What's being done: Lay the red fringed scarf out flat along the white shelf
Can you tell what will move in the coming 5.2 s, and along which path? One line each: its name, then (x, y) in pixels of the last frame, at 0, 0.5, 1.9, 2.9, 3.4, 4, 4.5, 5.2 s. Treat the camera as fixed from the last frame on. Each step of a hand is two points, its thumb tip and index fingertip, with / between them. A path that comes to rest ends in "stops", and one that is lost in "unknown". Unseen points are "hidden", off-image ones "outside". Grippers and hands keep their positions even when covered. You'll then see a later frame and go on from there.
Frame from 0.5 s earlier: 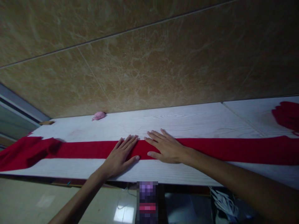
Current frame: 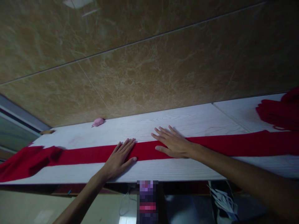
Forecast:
long red fringed scarf: (144, 151) (153, 151) (145, 152) (116, 153) (122, 154) (132, 155) (144, 155) (132, 156)
left hand: (136, 158)/(137, 141) (132, 152)/(136, 139) (193, 157)/(193, 139) (97, 154)/(100, 145) unknown
right hand: (155, 150)/(151, 135) (178, 146)/(172, 128) (188, 156)/(181, 138) (129, 161)/(129, 147) unknown

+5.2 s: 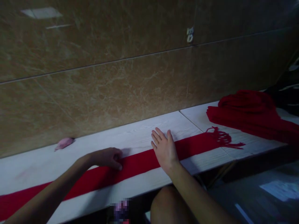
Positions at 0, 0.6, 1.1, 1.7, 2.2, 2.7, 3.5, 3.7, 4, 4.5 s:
long red fringed scarf: (100, 177) (91, 182) (100, 160) (95, 147) (144, 123) (189, 117) (198, 135) (196, 136) (181, 141) (139, 160)
left hand: (119, 170)/(115, 162) (108, 173)/(108, 174) (99, 156)/(94, 160) (86, 147)/(83, 148) (141, 120)/(132, 128) (206, 111)/(195, 117) (218, 131)/(212, 135) (221, 131)/(213, 136) (196, 128)/(186, 131) (140, 147)/(138, 149)
right hand: (168, 130)/(154, 127) (166, 135)/(156, 132) (166, 136)/(156, 133) (165, 135)/(153, 132) (219, 137)/(212, 133) (219, 144)/(217, 132) (225, 148)/(218, 132) (223, 148)/(215, 131) (222, 147)/(212, 133) (225, 142)/(215, 133)

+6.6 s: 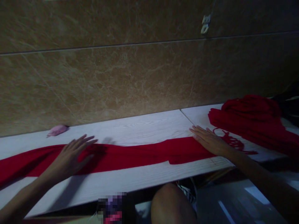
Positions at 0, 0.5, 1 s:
left hand: (89, 156)/(95, 143) (96, 159)/(100, 161) (87, 172)/(104, 166)

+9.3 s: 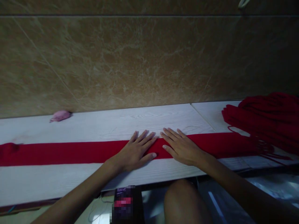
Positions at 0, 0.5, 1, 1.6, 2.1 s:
long red fringed scarf: (140, 151) (127, 150) (129, 154) (113, 156) (115, 156)
left hand: (154, 156)/(157, 137) (109, 151)/(116, 137) (105, 166)/(112, 145) outside outside
right hand: (163, 147)/(160, 135) (139, 155)/(135, 141) (146, 160)/(139, 145) (92, 166)/(91, 150) (93, 173)/(87, 159)

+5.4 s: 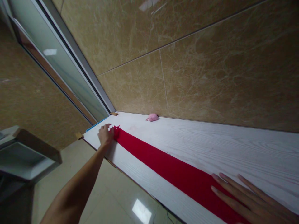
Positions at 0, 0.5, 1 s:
long red fringed scarf: (196, 184) (203, 188) (198, 187)
left hand: (114, 127)/(113, 125) (130, 131)/(127, 135) (127, 126)/(122, 130)

